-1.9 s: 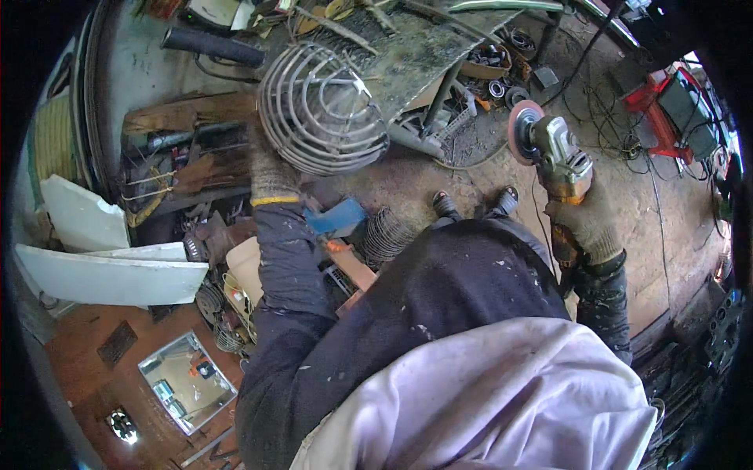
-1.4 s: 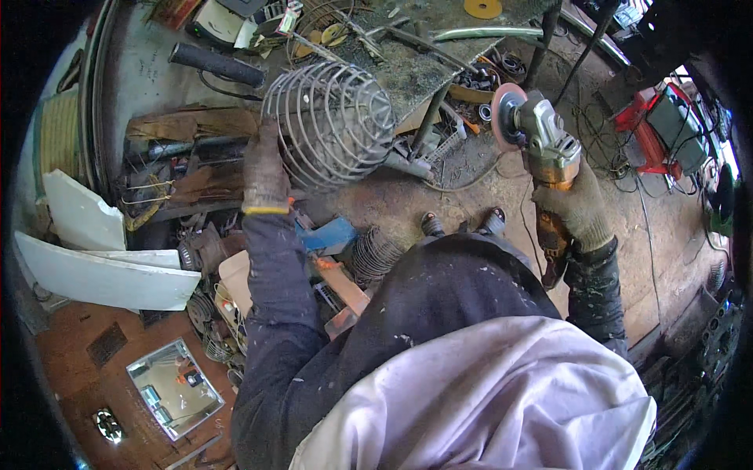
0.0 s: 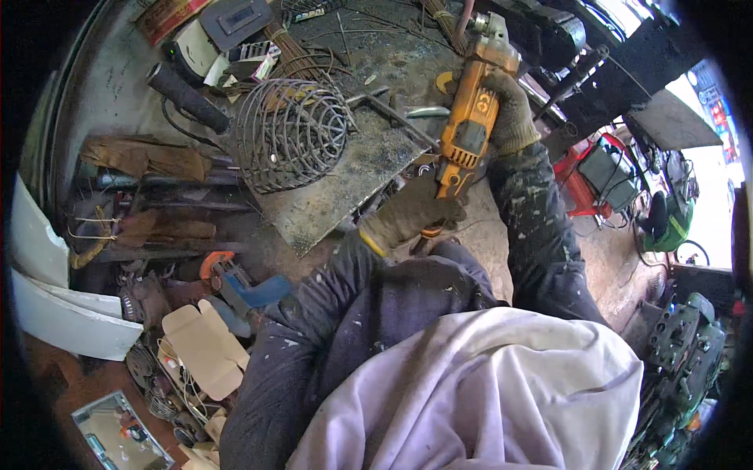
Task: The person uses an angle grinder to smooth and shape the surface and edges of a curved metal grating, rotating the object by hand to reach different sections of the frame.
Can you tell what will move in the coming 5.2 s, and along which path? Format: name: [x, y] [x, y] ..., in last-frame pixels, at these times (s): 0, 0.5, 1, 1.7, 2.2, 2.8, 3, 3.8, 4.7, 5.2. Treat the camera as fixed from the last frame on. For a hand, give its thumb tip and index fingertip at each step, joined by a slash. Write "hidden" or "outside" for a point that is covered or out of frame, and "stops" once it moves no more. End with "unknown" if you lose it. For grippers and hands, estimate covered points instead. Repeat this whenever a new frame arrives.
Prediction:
curved metal wire grating: [294, 134] [294, 134] [294, 134] [297, 129] [229, 143] [350, 185] [389, 196] [424, 206] [418, 192] [421, 181]
orange angle grinder: [473, 108] [435, 73] [423, 75] [439, 65] [445, 79] stops
left hand: [471, 207]/[468, 175] [497, 126]/[474, 135] [491, 116]/[471, 132] [256, 102]/[241, 116] [178, 163]/[200, 141] [418, 168]/[435, 155] [448, 184]/[461, 171] [434, 200]/[445, 183] [348, 200]/[371, 181] [354, 195]/[368, 172]
right hand: [487, 74]/[466, 67] [433, 76]/[422, 65] [414, 85]/[403, 75] [437, 59]/[453, 43] [475, 142]/[483, 107] [499, 276]/[494, 208] [509, 312]/[509, 243] [521, 336]/[515, 291] [502, 303]/[487, 255] [502, 289]/[485, 250]

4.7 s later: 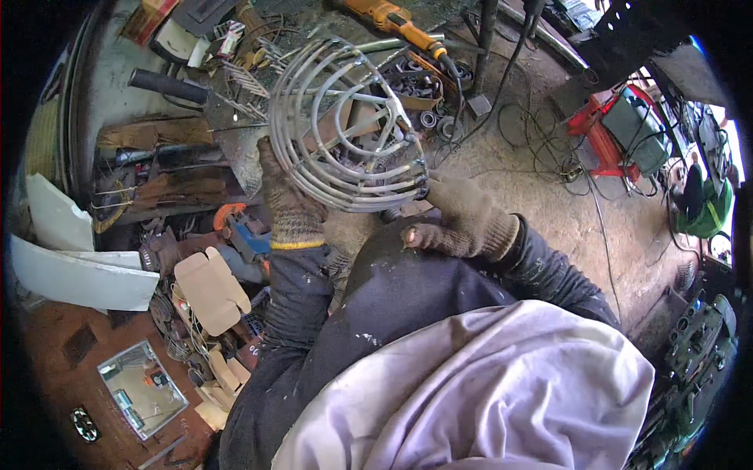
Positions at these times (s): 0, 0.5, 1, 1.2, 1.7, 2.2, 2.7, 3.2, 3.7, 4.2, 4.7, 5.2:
curved metal wire grating: [345, 129] [348, 117] [326, 109] [319, 109] [311, 119] [305, 137] [311, 139] [321, 134] [322, 133] [317, 131] [312, 129] [312, 126]
left hand: [259, 145]/[291, 124] [251, 140]/[280, 117] [225, 138]/[245, 112] [211, 136]/[243, 109] [203, 148]/[225, 124] [219, 172]/[237, 150] [247, 165]/[266, 145] [258, 165]/[268, 143] [231, 156]/[256, 134] [224, 161]/[251, 137] [233, 178]/[246, 154] [252, 168]/[247, 147]
right hand: [409, 246]/[398, 190] [413, 231]/[409, 186] [424, 199]/[427, 169] [422, 199]/[427, 171] [420, 201]/[426, 173] [421, 205]/[425, 179] [469, 193]/[483, 189] [497, 231]/[510, 238] [492, 214]/[498, 222] stops

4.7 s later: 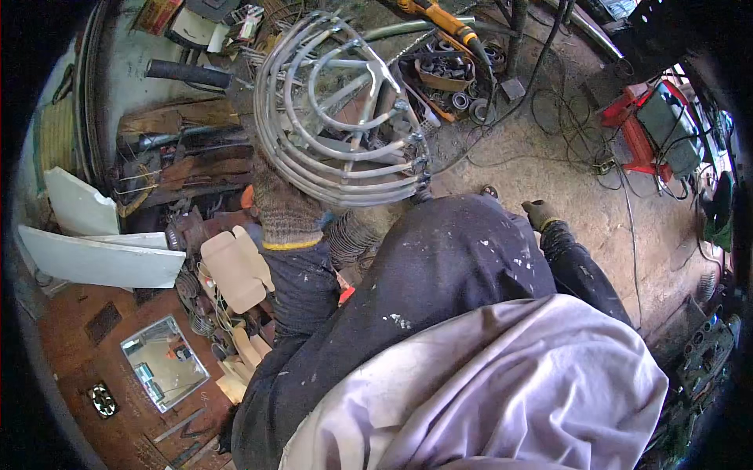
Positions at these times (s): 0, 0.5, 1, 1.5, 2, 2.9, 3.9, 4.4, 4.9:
curved metal wire grating: [339, 113] [338, 110] [330, 116] [310, 121] [243, 109] [285, 108] [290, 101] [275, 116] [280, 118]
left hand: [258, 164]/[271, 139] [276, 154]/[272, 132] [254, 159]/[280, 129] [235, 163]/[262, 135] [217, 133]/[242, 108] [327, 119]/[359, 107] [317, 160]/[342, 152] [302, 177]/[327, 167] [309, 182]/[329, 168]
right hand: [523, 203]/[527, 211] [521, 202]/[526, 208] [517, 201]/[524, 209] [522, 201]/[527, 212] [512, 198]/[516, 207] [475, 162]/[485, 164] [253, 231]/[248, 166] [242, 224]/[244, 178] [242, 227]/[246, 183]

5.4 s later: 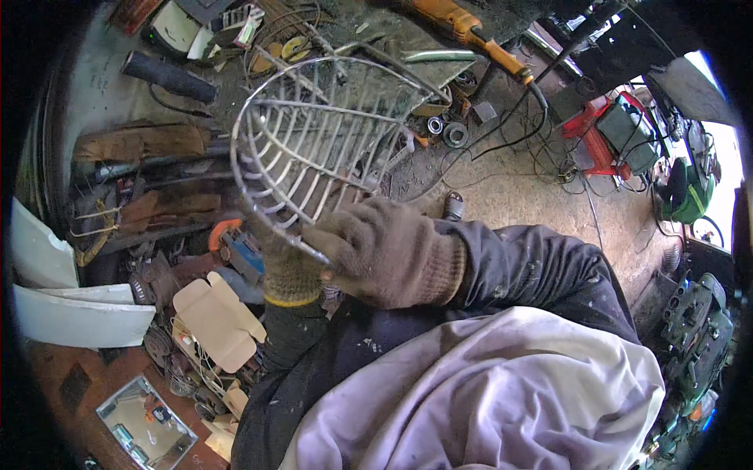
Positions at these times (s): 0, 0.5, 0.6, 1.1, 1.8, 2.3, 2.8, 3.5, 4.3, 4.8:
curved metal wire grating: [320, 147] [329, 126] [324, 135] [305, 146] [290, 137] [288, 128] [296, 130] [283, 136] stops
orange angle grinder: [456, 23] [456, 23] [456, 23] [456, 23] [456, 23] [447, 17] [445, 11] [452, 3] [447, 41] [482, 52]
left hand: [275, 223]/[277, 203] [260, 210]/[274, 190] [259, 218]/[266, 194] [233, 232]/[241, 194] [215, 187]/[234, 172] [207, 149]/[223, 150] [235, 159]/[240, 148] [203, 160]/[199, 159] [505, 91]/[475, 57] [527, 119]/[491, 67]
right hand: [333, 273]/[309, 234] [333, 266]/[311, 221] [343, 260]/[313, 205] [428, 86]/[434, 66] [494, 42]/[496, 31] [495, 57]/[497, 69] [496, 39]/[489, 49] [501, 90]/[487, 81] [475, 175]/[464, 129] [475, 169]/[473, 145]

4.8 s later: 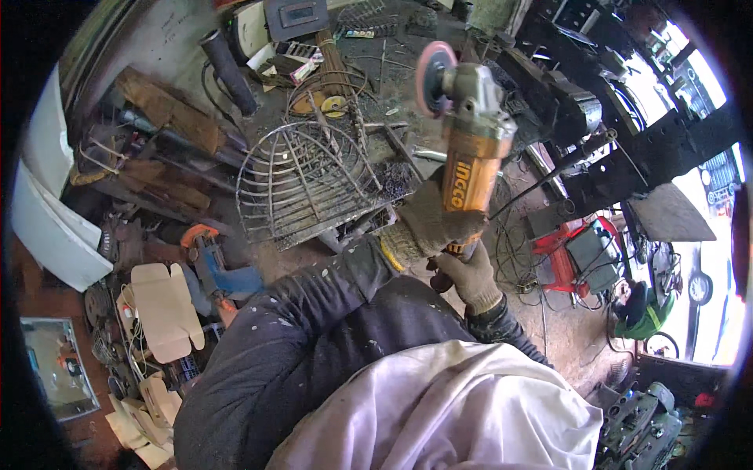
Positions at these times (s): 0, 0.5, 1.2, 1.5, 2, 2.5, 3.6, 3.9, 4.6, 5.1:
curved metal wire grating: [304, 179] [304, 179] [305, 179] [308, 183] [310, 189] [316, 194] [317, 195] [317, 196] [308, 196] [303, 195]
orange angle grinder: [473, 164] [508, 193] [470, 218] [452, 237] [416, 263] [413, 256] [398, 257] [395, 256] [408, 250] [415, 254]
left hand: [487, 224]/[475, 178] [504, 252]/[498, 188] [255, 166]/[256, 149] [264, 159]/[273, 135] [266, 156]/[272, 126] [266, 155]/[272, 130] [263, 159]/[267, 134] [256, 164]/[258, 144] [265, 161]/[268, 135] [258, 170]/[255, 139]
right hand: [439, 255]/[442, 236] [492, 210]/[505, 175] [466, 217]/[476, 190] [436, 260]/[465, 229] [402, 294]/[433, 258] [398, 285]/[434, 249] [398, 287]/[425, 245] [397, 286]/[421, 244] [400, 287]/[425, 245] [405, 286]/[430, 251]

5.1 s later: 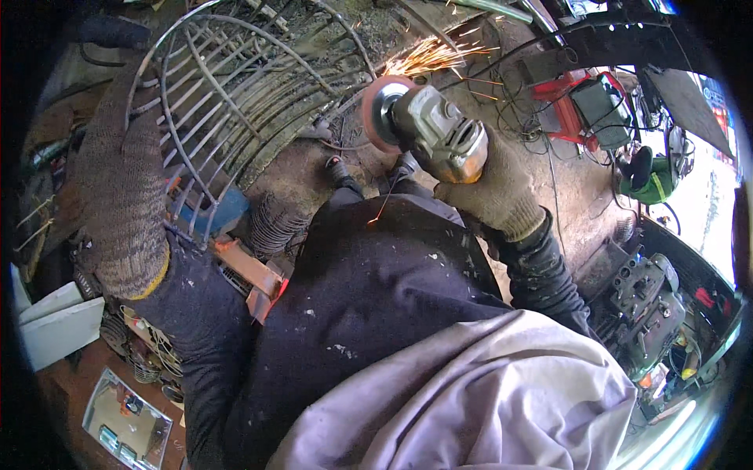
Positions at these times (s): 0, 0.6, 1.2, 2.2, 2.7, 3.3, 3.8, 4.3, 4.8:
curved metal wire grating: [241, 103] [236, 101] [236, 100] [227, 111] [226, 109] [225, 107] [235, 96] stops
orange angle grinder: [445, 141] [453, 140] [437, 143] [457, 140] [439, 127] [420, 133] [420, 136] [416, 126] [416, 133]
left hand: [153, 115]/[132, 77] [152, 114]/[135, 80] [148, 117]/[135, 83] [141, 138]/[132, 109] [147, 136]/[133, 98] [145, 133]/[135, 99] [157, 116]/[151, 78] [166, 125]/[163, 79] [173, 129]/[161, 83]
right hand: [434, 186]/[455, 127] [443, 186]/[447, 120] [434, 192]/[453, 120] [462, 187]/[447, 120] [438, 184]/[452, 108] [432, 177]/[454, 95] [431, 174]/[458, 97] [427, 166]/[448, 92] [427, 170]/[450, 94]

